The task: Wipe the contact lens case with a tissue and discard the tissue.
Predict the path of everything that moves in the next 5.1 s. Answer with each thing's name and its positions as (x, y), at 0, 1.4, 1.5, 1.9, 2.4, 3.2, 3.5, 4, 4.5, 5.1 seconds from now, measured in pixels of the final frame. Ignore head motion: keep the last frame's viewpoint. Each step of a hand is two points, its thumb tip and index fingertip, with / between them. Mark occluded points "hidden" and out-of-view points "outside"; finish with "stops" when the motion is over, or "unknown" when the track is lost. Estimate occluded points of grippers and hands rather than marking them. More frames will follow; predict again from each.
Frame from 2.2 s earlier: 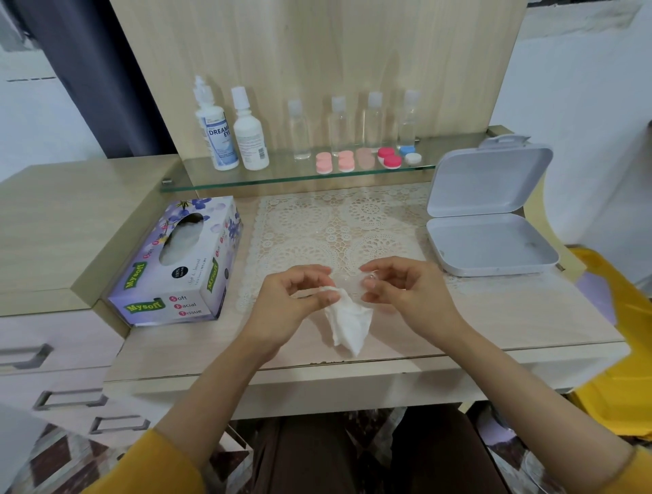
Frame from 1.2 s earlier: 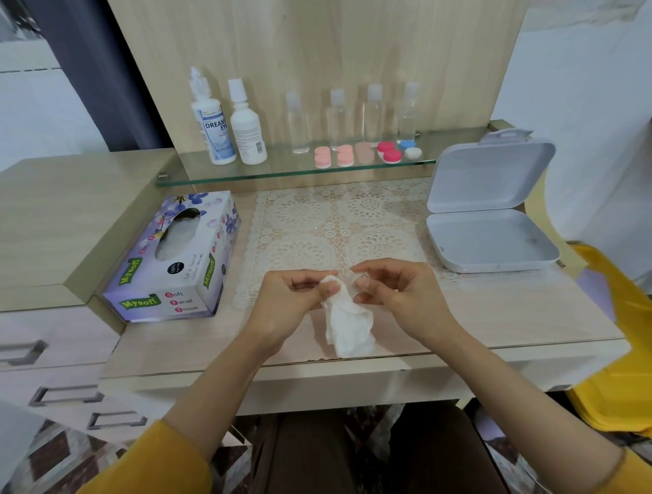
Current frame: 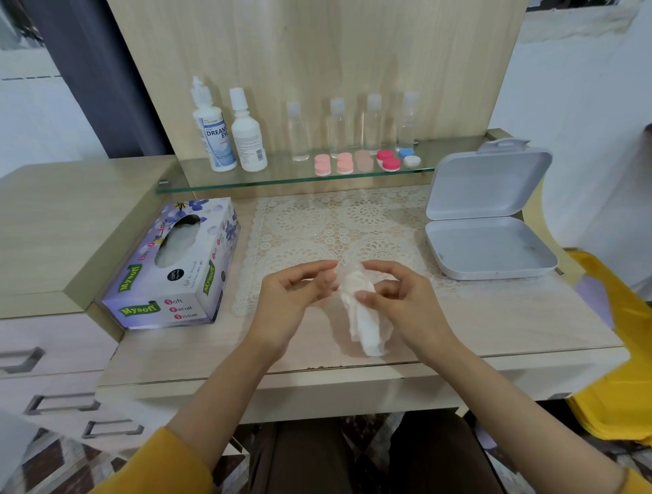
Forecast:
white tissue: (365, 311) (378, 304) (378, 302) (389, 300) (402, 294) (286, 336) (170, 433) outside outside outside
clear contact lens case base: (341, 275) (348, 286) (349, 285) (347, 285) (334, 285) (200, 358) outside outside outside outside
left hand: (336, 273)/(338, 261) (345, 283)/(345, 267) (349, 283)/(349, 267) (343, 278)/(349, 273) (346, 291)/(347, 273) (218, 352)/(223, 340) outside/(66, 488) outside outside outside
right hand: (353, 292)/(358, 266) (354, 288)/(365, 278) (356, 282)/(371, 283) (366, 281)/(365, 269) (388, 271)/(390, 273) (251, 329)/(239, 325) (75, 466)/(77, 450) outside outside outside

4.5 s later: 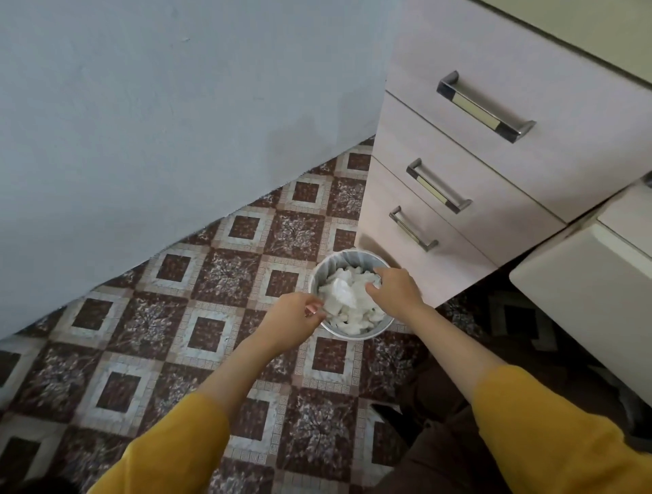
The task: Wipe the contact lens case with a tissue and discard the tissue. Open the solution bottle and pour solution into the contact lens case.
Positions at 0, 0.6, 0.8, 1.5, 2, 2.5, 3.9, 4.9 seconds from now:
clear contact lens case base: (313, 310) (336, 308) (455, 293) outside outside outside stops
left hand: (327, 306)/(325, 298) (356, 316)/(355, 302) (417, 316)/(415, 298) outside outside outside outside outside
right hand: (367, 281)/(374, 271) (376, 293)/(384, 292) (438, 294)/(439, 273) outside outside outside outside outside

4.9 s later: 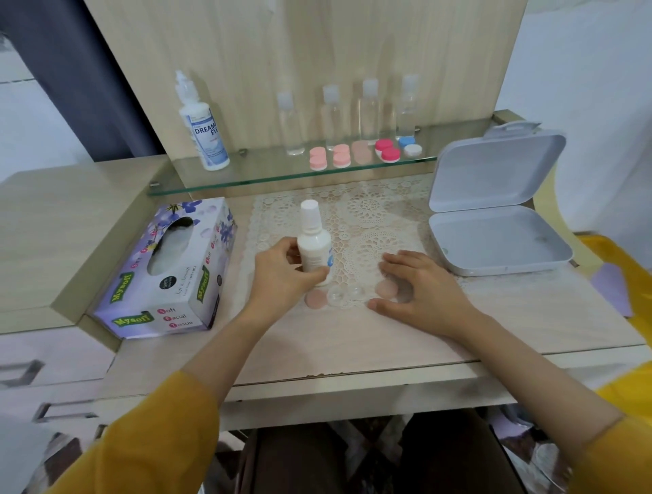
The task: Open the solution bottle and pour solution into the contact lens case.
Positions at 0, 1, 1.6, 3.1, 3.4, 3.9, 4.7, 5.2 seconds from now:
small white solution bottle: (316, 255) (317, 258) (317, 258) (377, 263) (376, 267) (370, 266) (372, 267) (397, 266)
white bottle cap: (311, 215) (306, 215) (309, 220) (268, 284) stops
left hand: (326, 268)/(310, 245) (327, 212)/(314, 207) (311, 217)/(332, 200) (345, 304)/(335, 283) stops
right hand: (367, 303)/(376, 259) (301, 261)/(313, 227) (304, 264)/(316, 226) (385, 273)/(362, 238) (388, 266)/(358, 242) (376, 263)/(348, 238) (379, 266)/(351, 241) (402, 269)/(375, 238)

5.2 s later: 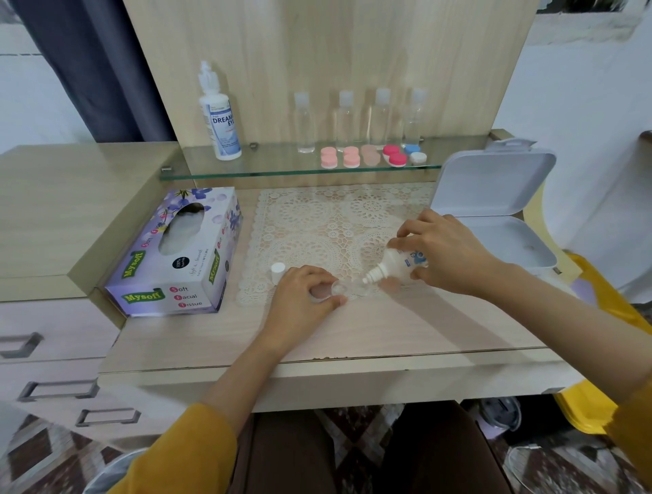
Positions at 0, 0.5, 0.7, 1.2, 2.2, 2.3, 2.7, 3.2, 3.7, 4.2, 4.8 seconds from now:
small white solution bottle: (400, 262) (399, 261) (399, 261) (399, 261) (402, 247) stops
white bottle cap: (278, 271) (278, 271) (278, 271) (278, 271) (278, 271) (275, 269) (362, 195) (413, 194) (414, 209) stops
left hand: (345, 294)/(339, 278) (345, 294)/(339, 278) (346, 294)/(339, 277) (345, 293)/(338, 277) (283, 267)/(286, 246) (282, 270)/(284, 250) (371, 205)/(367, 183) (417, 205)/(420, 181) (404, 216)/(433, 196) (415, 223)/(430, 193) (419, 207)/(420, 197)
right hand: (405, 265)/(380, 235) (404, 260)/(378, 236) (419, 273)/(391, 249) (402, 254)/(376, 230) (389, 252)/(409, 218) stops

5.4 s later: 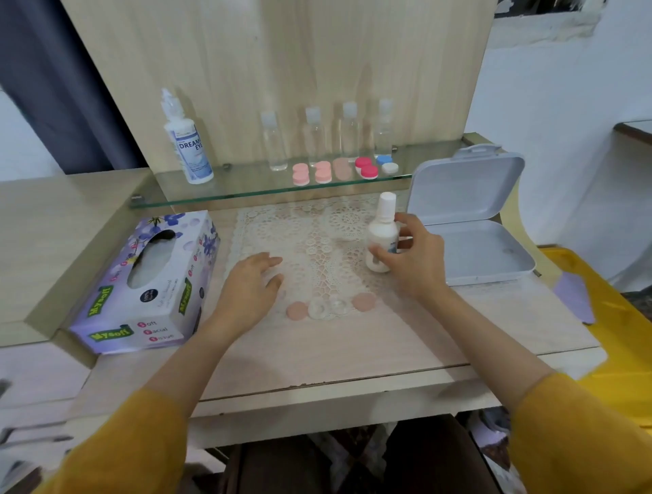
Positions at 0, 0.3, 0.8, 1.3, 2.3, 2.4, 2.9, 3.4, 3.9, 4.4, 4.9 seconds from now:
peach lens case cap: (296, 311) (296, 311) (296, 311) (291, 309) (316, 309) stops
peach lens case cap: (364, 301) (364, 301) (364, 301) hidden hidden hidden hidden hidden (365, 310) (345, 298) (337, 308)
small white solution bottle: (382, 244) (386, 231) stops
left hand: (278, 274)/(279, 257) (273, 292)/(269, 272) (283, 301)/(289, 286) (295, 313)/(300, 292) (327, 311)/(336, 292) (335, 315)/(328, 286) (331, 316)/(324, 290) (326, 312)/(322, 298) (323, 319)/(317, 284) (322, 317)/(321, 294) (324, 318)/(321, 297)
right hand: (369, 244)/(389, 216) (372, 230)/(391, 208) (367, 249)/(389, 223) (325, 310)/(328, 286) (327, 312)/(326, 298) (325, 312)/(328, 297) (327, 313)/(328, 296) (326, 312)/(326, 295) (356, 317)/(348, 301) (344, 298)/(328, 288) (330, 306)/(340, 300)

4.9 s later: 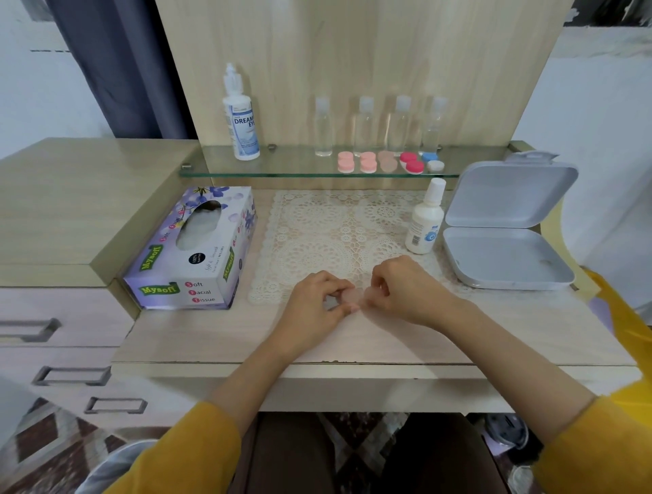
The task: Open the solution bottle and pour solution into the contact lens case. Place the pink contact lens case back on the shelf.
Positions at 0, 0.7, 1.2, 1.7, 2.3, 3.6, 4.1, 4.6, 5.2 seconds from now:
clear contact lens case base: (360, 298) (362, 300) (363, 302) (363, 302) (340, 285) (324, 160) hidden hidden hidden
peach lens case cap: (349, 296) (352, 299) (353, 302) (352, 302) (334, 292) (323, 163) hidden hidden hidden
peach lens case cap: (371, 295) (373, 299) (373, 300) (373, 300) (347, 278) (326, 155) hidden hidden hidden
light pink contact lens case: (345, 162) (345, 162) (345, 162) (345, 162) (345, 162) (345, 162) (347, 162) (345, 163) (352, 177)
left hand: (358, 302)/(356, 282) (360, 307)/(358, 289) (361, 313)/(357, 294) (361, 314)/(357, 293) (333, 297)/(338, 280) (331, 159)/(320, 155) (356, 164)/(352, 150) (355, 160)/(353, 153) (362, 183)/(358, 168)
right hand: (365, 292)/(374, 288) (375, 292)/(365, 294) (377, 296)/(356, 290) (370, 297)/(371, 293) (384, 296)/(386, 267) (388, 300)/(389, 279) (387, 300)/(389, 280) (387, 299)/(389, 280) (388, 298)/(388, 275)

